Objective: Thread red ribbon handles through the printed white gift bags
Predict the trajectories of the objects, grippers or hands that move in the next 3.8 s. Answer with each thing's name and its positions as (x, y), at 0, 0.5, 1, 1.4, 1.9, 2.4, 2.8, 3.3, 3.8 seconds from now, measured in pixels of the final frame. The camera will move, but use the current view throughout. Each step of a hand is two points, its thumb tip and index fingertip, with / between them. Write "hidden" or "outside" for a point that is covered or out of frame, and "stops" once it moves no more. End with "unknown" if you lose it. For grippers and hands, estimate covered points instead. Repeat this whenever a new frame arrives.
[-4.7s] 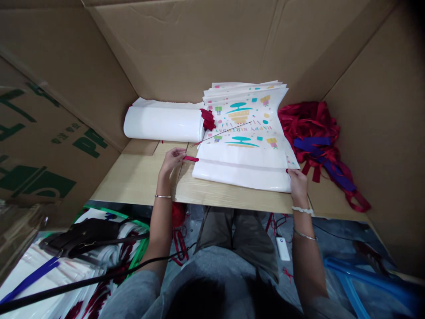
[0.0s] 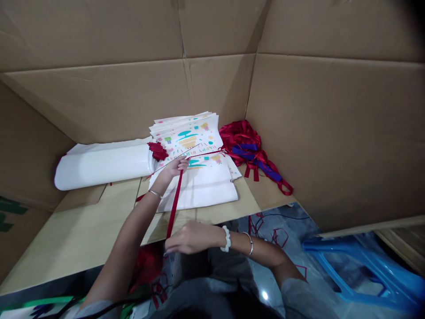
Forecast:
red satin ribbon: (179, 188) (115, 187) (106, 208) (99, 210) (99, 208) (91, 212) (90, 214) (89, 216) (88, 217)
left hand: (187, 159)/(184, 158) (94, 168)/(90, 169) (113, 176)/(107, 183) (171, 190)/(169, 194) (159, 190)/(159, 195) (156, 191)/(159, 190) (159, 197)/(158, 195) (160, 199)/(157, 200) (158, 201)/(158, 202)
right hand: (169, 251)/(171, 251) (181, 211)/(182, 214) (165, 191)/(168, 193) (166, 190)/(168, 193) (163, 186)/(167, 186) (160, 190)/(161, 193) (161, 193)/(159, 194) (160, 196)/(161, 198) (159, 198)/(161, 202)

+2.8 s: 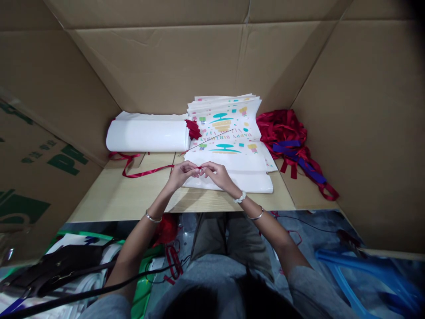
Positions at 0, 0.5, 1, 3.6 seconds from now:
red satin ribbon: (143, 174) (144, 175) (145, 176) (164, 182)
right hand: (203, 169)/(199, 169) (202, 171)/(201, 174) (204, 173)/(202, 177) (217, 175)/(218, 178)

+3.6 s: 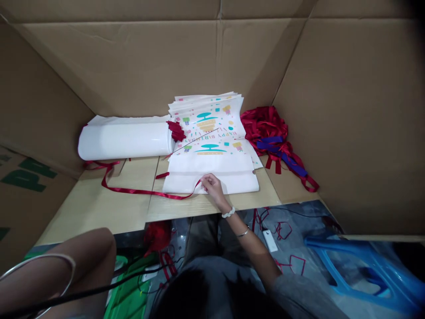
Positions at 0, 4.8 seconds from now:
red satin ribbon: (143, 191) (122, 186)
right hand: (201, 178)/(203, 181) (162, 167)/(161, 171)

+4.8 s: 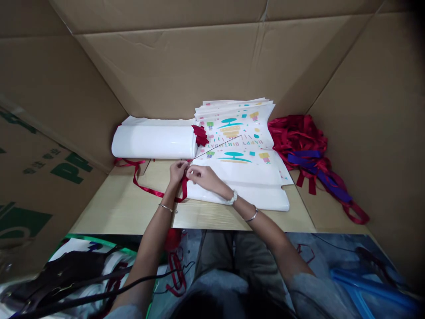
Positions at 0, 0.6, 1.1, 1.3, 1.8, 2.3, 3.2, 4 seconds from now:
thin metal threading rod: (217, 146) (220, 159) (238, 174) (239, 175) (238, 176) (240, 179) stops
right hand: (188, 174)/(187, 177) (211, 162)/(207, 162) (214, 166)/(208, 163) (214, 167)/(208, 164) (213, 168)/(207, 166) (204, 169)/(203, 163) (205, 162)/(205, 164) (206, 163)/(206, 165)

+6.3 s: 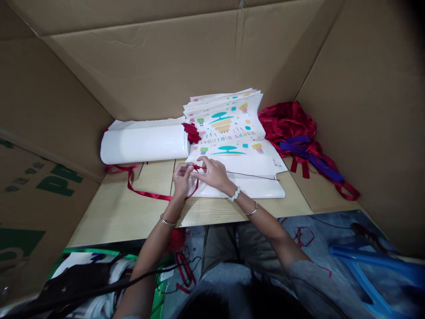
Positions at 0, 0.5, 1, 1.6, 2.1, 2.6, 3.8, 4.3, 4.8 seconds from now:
white printed birthday gift bag: (235, 170) (235, 170) (235, 170) (235, 170) (235, 170) (235, 170) (194, 187) stops
red satin ribbon: (153, 195) (156, 192) (158, 189) (159, 185) (243, 129) (301, 172) (282, 200) (280, 202) (277, 204)
thin metal threading rod: (234, 173) (234, 173) (234, 173) (242, 165) (365, 140) (339, 154) (213, 188) hidden hidden
left hand: (191, 165)/(189, 167) (190, 165)/(188, 167) (192, 164)/(190, 169) (210, 180)/(207, 167) (186, 137)/(184, 143) (279, 153)/(276, 136) (228, 191)/(227, 181) (229, 192)/(228, 182) (230, 193)/(233, 187)
right hand: (194, 171)/(197, 163) (199, 167)/(198, 170) (202, 166)/(199, 168) (211, 150)/(212, 154) (372, 72)/(346, 64) (294, 143)/(284, 144) (249, 186)/(254, 185) unknown

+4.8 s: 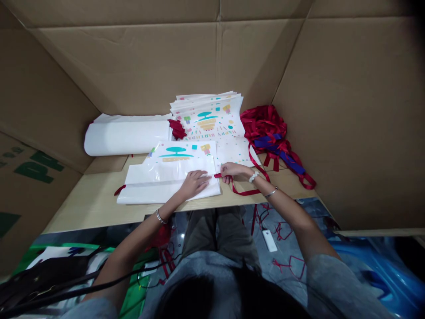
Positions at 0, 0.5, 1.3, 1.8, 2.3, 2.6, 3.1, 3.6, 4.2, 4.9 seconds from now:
red satin ribbon: (247, 192) (260, 185) (256, 165) (250, 169) (250, 168) (253, 161) (244, 159) (249, 162) (247, 160) (247, 159)
left hand: (207, 183)/(211, 178) (207, 182)/(211, 178) (206, 181)/(210, 177) (207, 182)/(210, 178) (207, 181)/(210, 178) (207, 181)/(210, 177) (206, 181)/(210, 176) (206, 181)/(210, 177) (207, 180)/(210, 176) (206, 179)/(205, 172)
right hand: (216, 177)/(222, 178) (243, 174)/(248, 177) (218, 177)/(225, 179) (243, 175)/(244, 176) (247, 173)/(246, 173) (238, 174)/(237, 174) (216, 175)/(216, 176) (237, 172)/(235, 172) (226, 175)/(222, 177) (219, 176)/(217, 175)

